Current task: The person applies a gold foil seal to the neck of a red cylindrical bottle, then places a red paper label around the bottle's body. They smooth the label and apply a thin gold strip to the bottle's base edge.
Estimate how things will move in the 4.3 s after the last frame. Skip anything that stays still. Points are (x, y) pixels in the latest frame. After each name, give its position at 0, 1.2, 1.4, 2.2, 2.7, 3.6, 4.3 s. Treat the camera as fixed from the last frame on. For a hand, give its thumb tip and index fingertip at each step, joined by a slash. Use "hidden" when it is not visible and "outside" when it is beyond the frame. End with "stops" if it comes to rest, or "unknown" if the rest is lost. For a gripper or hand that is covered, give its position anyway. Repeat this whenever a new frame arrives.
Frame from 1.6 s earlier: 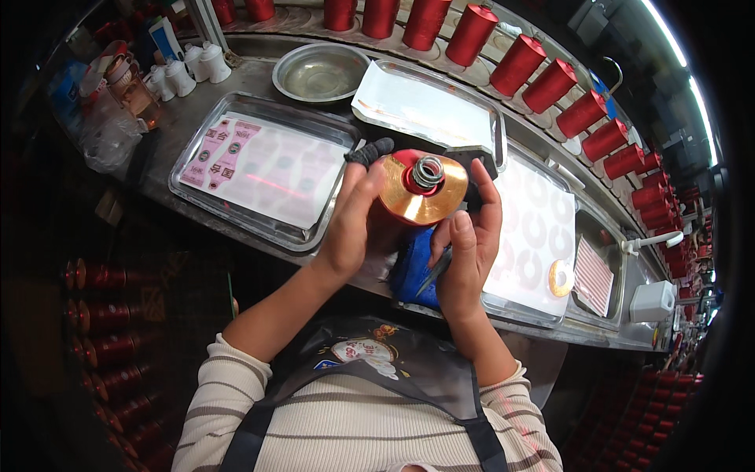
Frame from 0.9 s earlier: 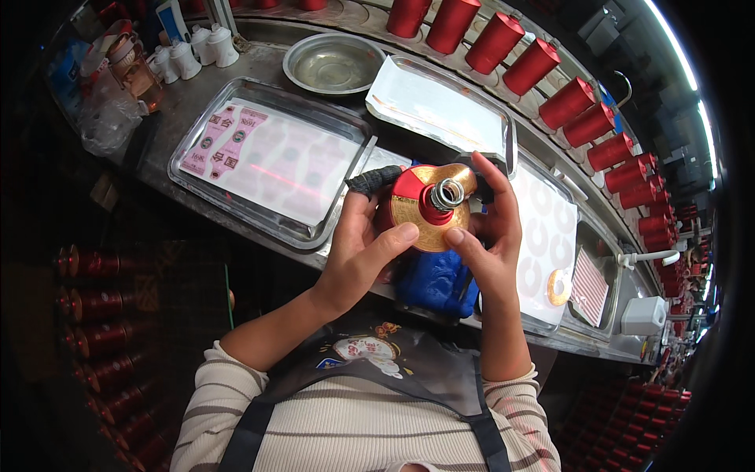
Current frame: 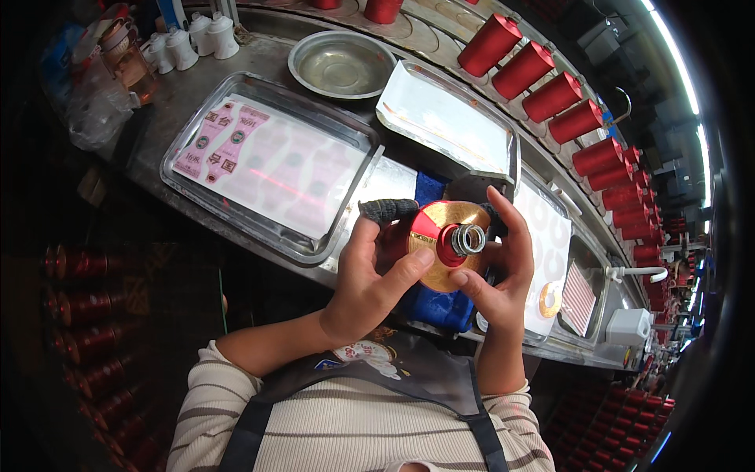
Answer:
gold foil ring seal: (445, 249) (436, 249) (435, 250) (435, 249) (438, 250) (439, 249) (427, 238)
left hand: (426, 254)/(413, 207) (423, 253)/(413, 199) (422, 254)/(411, 199) (436, 275)/(413, 200) (425, 253)/(415, 198) (412, 273)/(411, 221) (444, 278)/(442, 258)
right hand: (455, 272)/(487, 193) (462, 256)/(475, 192) (461, 257)/(478, 190) (453, 272)/(477, 190) (457, 261)/(475, 189) (459, 257)/(475, 188) (469, 223)/(469, 179)

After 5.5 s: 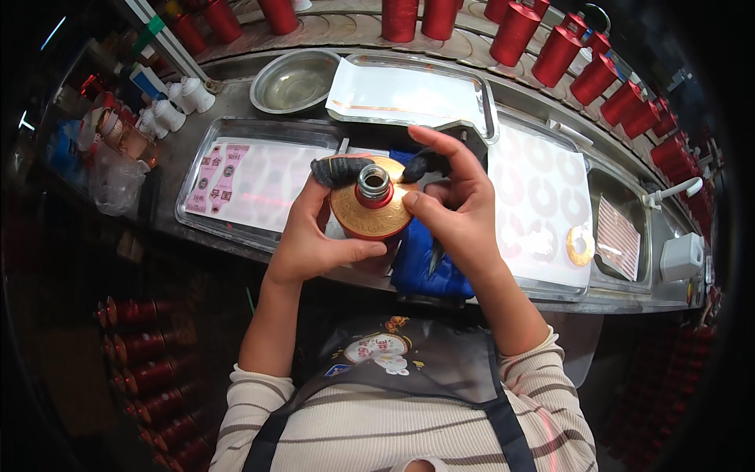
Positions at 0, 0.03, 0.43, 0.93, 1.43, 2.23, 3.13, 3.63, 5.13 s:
red cylindrical bottle: (374, 204) (375, 203) (377, 203) (374, 206) (374, 207) (373, 205) (382, 211) (387, 203) (401, 196)
gold foil ring seal: (373, 204) (374, 203) (377, 202) (375, 205) (376, 206) (373, 204) (383, 211) (390, 198) (407, 189)
dark rubber scraper: (435, 256) (436, 253) hidden hidden hidden (435, 218) (464, 203) (419, 212) (427, 219)
left hand: (382, 261)/(362, 154) (383, 260)/(367, 154) (367, 211)/(367, 162) (362, 214)/(363, 163) (373, 223)/(365, 166) (374, 217)/(371, 160) (391, 260)/(376, 169) (414, 234)/(374, 168) (423, 240)/(375, 163)
right hand: (414, 196)/(417, 135) (417, 194)/(421, 134) (388, 215)/(396, 158) (393, 213)/(393, 167) (399, 213)/(395, 164) (420, 222)/(432, 188) (450, 194)/(462, 177) (427, 227)/(411, 219) (412, 232)/(416, 216)

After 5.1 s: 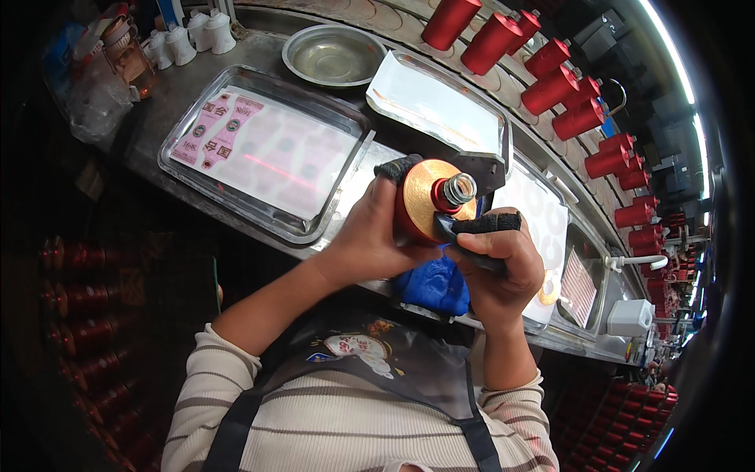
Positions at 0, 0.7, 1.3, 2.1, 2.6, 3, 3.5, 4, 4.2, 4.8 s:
red cylindrical bottle: (427, 206) (425, 208) (422, 201) (421, 210) (414, 206) (415, 200) (419, 180) (431, 179) (455, 256) (453, 238)
gold foil ring seal: (435, 202) (431, 202) (427, 196) (423, 212) (419, 208) (421, 196) (423, 175) (444, 128) hidden hidden
dark rubber scraper: (470, 242) (471, 241) (445, 237) (471, 163) (453, 133) (489, 160) (426, 222) (497, 272) (478, 286) (472, 310)
left hand: (436, 253)/(410, 167) (448, 258)/(417, 169) (439, 239)/(416, 163) (414, 261)/(426, 166) (411, 259)/(411, 164) (418, 246)/(407, 163) (437, 222)/(398, 152) (466, 193)/(411, 126) (497, 237)/(456, 193) (495, 218)/(448, 187)
right hand: (447, 249)/(466, 237) (451, 247)/(468, 235) (441, 258)/(441, 251) (451, 161)/(459, 145) (434, 126)/(444, 116) (472, 156)/(484, 152) (430, 241)/(433, 232) (504, 259)/(502, 252) (468, 287)/(474, 259) (466, 267)/(470, 237)

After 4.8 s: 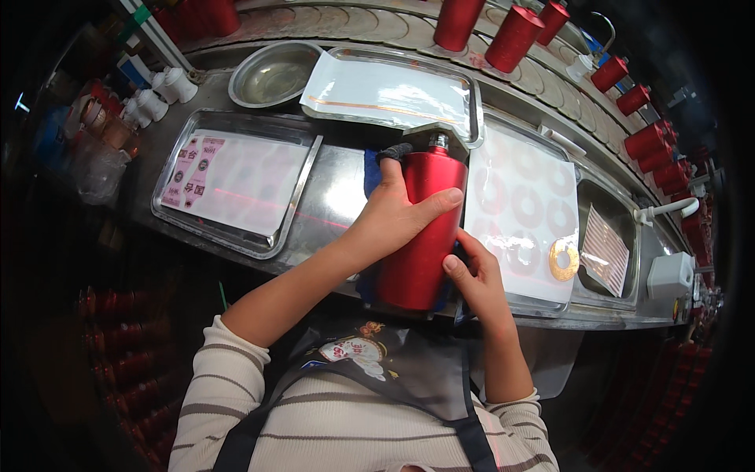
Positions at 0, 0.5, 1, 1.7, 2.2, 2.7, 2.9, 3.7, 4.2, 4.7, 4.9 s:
dark rubber scraper: (461, 304) (470, 316) (469, 316) (470, 317) (470, 316) (466, 318) (464, 317) (462, 312) hidden hidden hidden
pink label with gold lettering: (202, 172) (202, 172) (202, 172) (224, 176) (247, 177) (256, 163) (257, 159) (248, 163) (241, 169) (413, 278) (430, 244)
left hand: (458, 194)/(409, 174) (444, 239)/(398, 172) (259, 212)/(228, 181) (247, 205)/(236, 168) (275, 161)/(260, 139) (269, 159)/(264, 136) (268, 157)/(264, 133) (269, 145)/(268, 127) (243, 155)/(239, 142) (410, 247)/(423, 169) (443, 191)/(444, 158)
right hand: (443, 257)/(451, 222) (454, 275)/(465, 230) (459, 271)/(473, 225) (457, 269)/(467, 230) (459, 270)/(465, 235) (456, 273)/(464, 236) (454, 271)/(462, 234) (451, 266)/(459, 229) (423, 319)/(463, 233) (439, 299)/(459, 230) (464, 298)/(467, 245)

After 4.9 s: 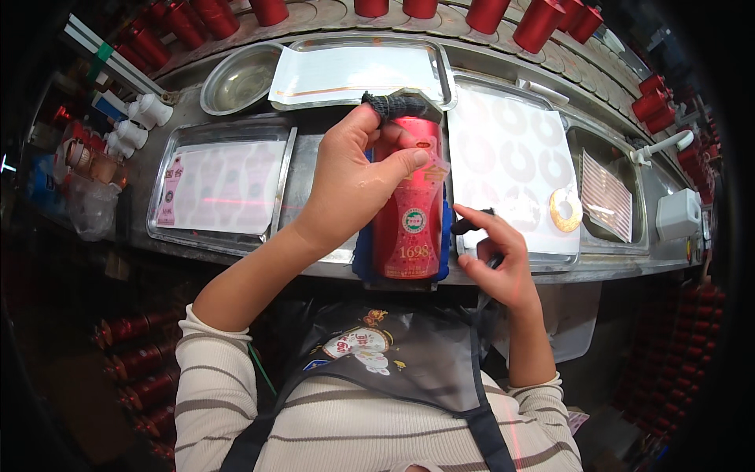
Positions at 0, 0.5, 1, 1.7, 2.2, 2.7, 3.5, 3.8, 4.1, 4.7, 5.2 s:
left hand: (419, 154)/(413, 122) (396, 129)/(391, 92) (413, 257)/(397, 180) (422, 255)/(399, 164) (419, 271)/(407, 184) (410, 267)/(368, 179) (407, 259)/(367, 174) (408, 265)/(368, 174) (408, 256)/(366, 167) (390, 247)/(361, 179) (396, 257)/(357, 177)
right hand: (465, 263)/(459, 208) (415, 251)/(424, 184) (424, 254)/(426, 184) (418, 212)/(421, 137) (418, 233)/(420, 156) (424, 250)/(428, 171) (420, 243)/(426, 164) (419, 247)/(425, 167) (416, 235)/(420, 157) (441, 241)/(454, 178) (428, 254)/(451, 181)

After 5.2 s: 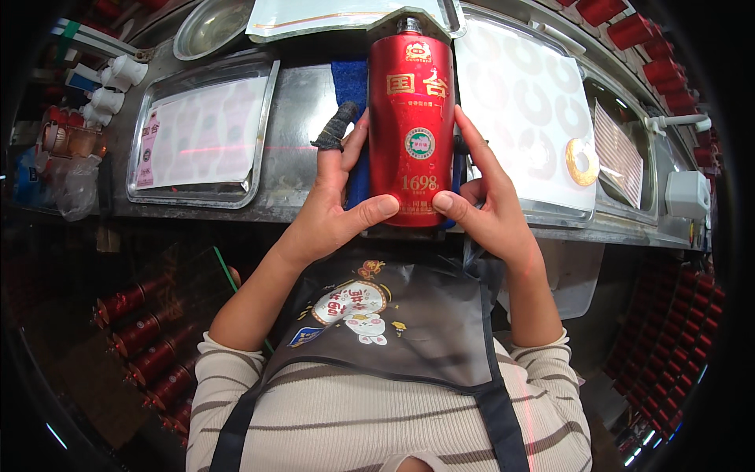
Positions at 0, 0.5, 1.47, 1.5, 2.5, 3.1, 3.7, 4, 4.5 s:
dark rubber scraper: (470, 248) hidden hidden hidden (467, 254) (476, 247) (468, 258) (466, 253) (511, 193)
right hand: (435, 197)/(460, 116) (427, 208)/(430, 128) (425, 174)/(424, 88) (425, 174)/(425, 87) (444, 195)/(458, 134) (455, 186)/(455, 132) (437, 204)/(452, 132) (438, 196)/(453, 130) (519, 133)/(500, 119)

